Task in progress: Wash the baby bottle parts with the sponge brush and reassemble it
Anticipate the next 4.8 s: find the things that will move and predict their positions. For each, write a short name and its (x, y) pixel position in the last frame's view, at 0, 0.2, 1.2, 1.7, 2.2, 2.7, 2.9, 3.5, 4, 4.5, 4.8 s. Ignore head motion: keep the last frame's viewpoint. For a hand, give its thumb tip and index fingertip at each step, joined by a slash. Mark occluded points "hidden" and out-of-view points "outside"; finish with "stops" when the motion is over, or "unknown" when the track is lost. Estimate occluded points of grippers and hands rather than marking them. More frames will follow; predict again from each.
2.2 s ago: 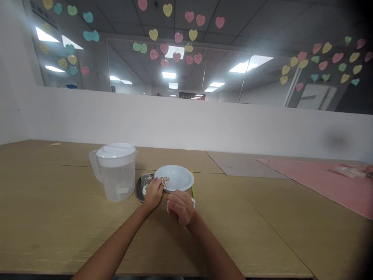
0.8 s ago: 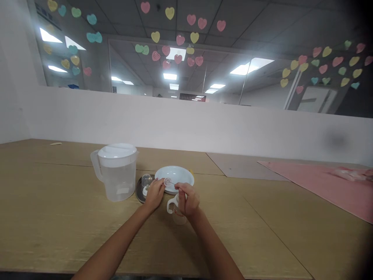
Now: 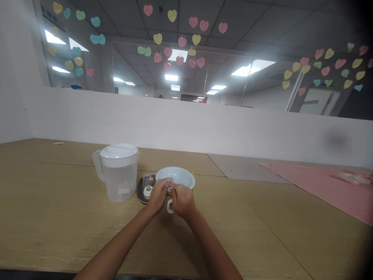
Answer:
thin wire straw brush: hidden hidden (170, 184) (173, 188) (175, 187) (179, 188) (181, 186) (186, 179) stops
clear weighted straw insert: (169, 184) (169, 183) (167, 182) (169, 182) (172, 184) (172, 185) (168, 184) (173, 171) (177, 162) (184, 179) (183, 188)
left hand: (169, 183)/(173, 180) (169, 182)/(173, 179) (168, 182)/(171, 178) (169, 183)/(174, 178) (170, 184)/(175, 183) (170, 184)/(175, 183) (168, 183)/(172, 186) (170, 185)/(168, 187) (178, 163)/(181, 165) (186, 180)/(187, 184) (185, 189)/(189, 192)
right hand: (174, 189)/(168, 186) (172, 185)/(168, 184) (169, 186)/(170, 190) (171, 184)/(169, 182) (177, 188)/(174, 188) (185, 195)/(182, 194) (201, 192)/(198, 194) (201, 177)/(199, 178) (197, 180)/(194, 182) stops

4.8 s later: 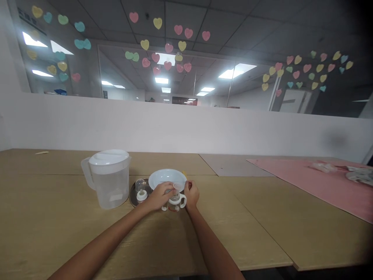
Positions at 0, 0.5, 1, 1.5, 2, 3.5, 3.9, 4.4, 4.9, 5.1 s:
baby bottle with white handles: (174, 203) (174, 203) (174, 203) (174, 203) (174, 203) (165, 203) stops
thin wire straw brush: (180, 182) (174, 181) (173, 182) hidden hidden (164, 183) stops
white bottle collar with nipple: (142, 195) (143, 194) (144, 194) (160, 184) (170, 192) stops
left hand: (177, 189)/(181, 192) (147, 181)/(151, 179) (141, 191)/(145, 189) (160, 191)/(164, 188) (164, 187)/(166, 188) (169, 204)/(166, 186) (170, 204)/(165, 186) (170, 205)/(166, 191) (170, 205)/(167, 190) (171, 206)/(168, 188)
right hand: (188, 181)/(186, 183) (188, 181)/(187, 182) (190, 181)/(195, 175) (168, 178)/(160, 180) (179, 178)/(167, 182) (166, 193)/(168, 184) (168, 192)/(173, 187) (175, 194)/(173, 194) (174, 196)/(174, 189) (177, 192)/(176, 187)

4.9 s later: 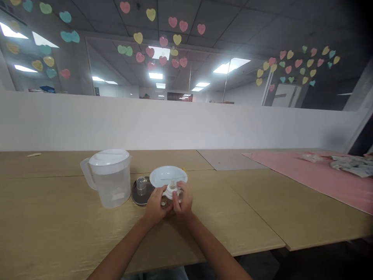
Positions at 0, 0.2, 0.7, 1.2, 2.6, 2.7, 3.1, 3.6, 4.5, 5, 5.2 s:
clear bottle cap: (141, 184) (141, 184) (141, 184) (141, 184) (141, 184) (142, 185) (155, 182) (174, 184) (171, 186) stops
left hand: (172, 201)/(169, 187) (173, 202)/(169, 185) (172, 201)/(170, 186) (171, 201)/(170, 187) (150, 189)/(148, 179) (148, 189)/(148, 180) (157, 188)/(154, 184) (166, 193)/(160, 177) (166, 195)/(168, 185) stops
right hand: (176, 193)/(176, 185) (179, 189)/(178, 184) (173, 190)/(176, 178) (168, 191)/(170, 185) (171, 191)/(172, 182) (171, 191)/(172, 181) (171, 199)/(180, 180) (173, 190)/(182, 176) (170, 194)/(177, 178) stops

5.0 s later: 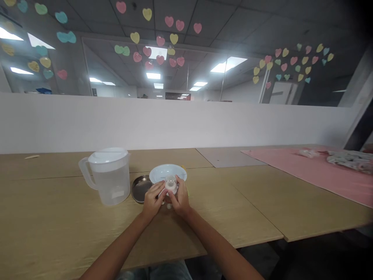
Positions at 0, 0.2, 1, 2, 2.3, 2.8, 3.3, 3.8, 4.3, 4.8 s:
clear bottle cap: (171, 183) (171, 183) (171, 183) (170, 183) (170, 182) (170, 183) (171, 183) (174, 182) (187, 172) (177, 178)
left hand: (166, 190)/(169, 184) (166, 190)/(168, 184) (167, 196)/(166, 183) (170, 197)/(169, 188) stops
right hand: (170, 190)/(175, 175) (171, 190)/(176, 175) (172, 193)/(176, 177) (167, 189)/(170, 179) (167, 189)/(170, 180) (167, 189)/(171, 179) (169, 187)/(172, 175) (173, 186)/(178, 172) (186, 176)/(191, 166) (182, 179)/(186, 167)

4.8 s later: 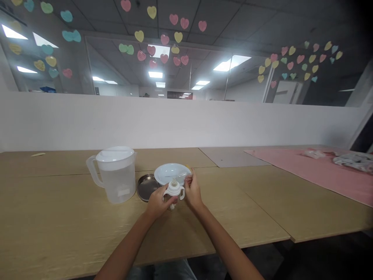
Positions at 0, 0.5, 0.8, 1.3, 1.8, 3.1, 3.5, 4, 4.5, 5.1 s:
white bottle collar with nipple: (174, 186) (174, 185) (174, 186) (176, 186) (176, 186) (180, 177) (174, 179) (186, 165) (189, 159) (177, 172)
clear bottle cap: (183, 178) (181, 179) (169, 175) stops
right hand: (187, 179)/(191, 167) (186, 179)/(182, 174) (183, 180)/(178, 180) (173, 190)/(176, 184) (189, 177)/(184, 173) (179, 182)/(182, 172) (174, 186)/(176, 173) (183, 171)/(188, 161) (186, 163)/(192, 155) (177, 177)/(178, 169)

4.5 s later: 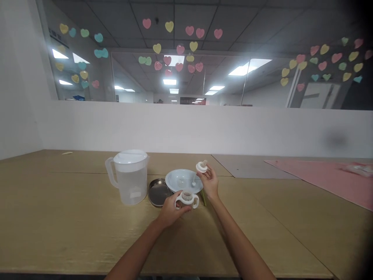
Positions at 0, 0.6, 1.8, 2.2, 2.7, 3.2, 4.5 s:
clear weighted straw insert: (195, 179) hidden (181, 186) (174, 198) (172, 198) hidden (175, 189)
white bottle collar with nipple: (202, 166) (189, 180) (193, 183) (182, 198) (180, 194) (178, 193) (191, 187)
left hand: (191, 207)/(187, 192) (191, 207)/(187, 192) (181, 198)/(175, 181) (177, 202)/(176, 191) (175, 198)/(176, 193) (173, 193)/(175, 192) (175, 190)/(174, 187)
right hand: (199, 170)/(205, 162) (188, 185)/(190, 176) (191, 185)/(190, 173) (184, 206)/(177, 192) (181, 203)/(175, 191) (176, 201)/(173, 189) (190, 185)/(192, 183)

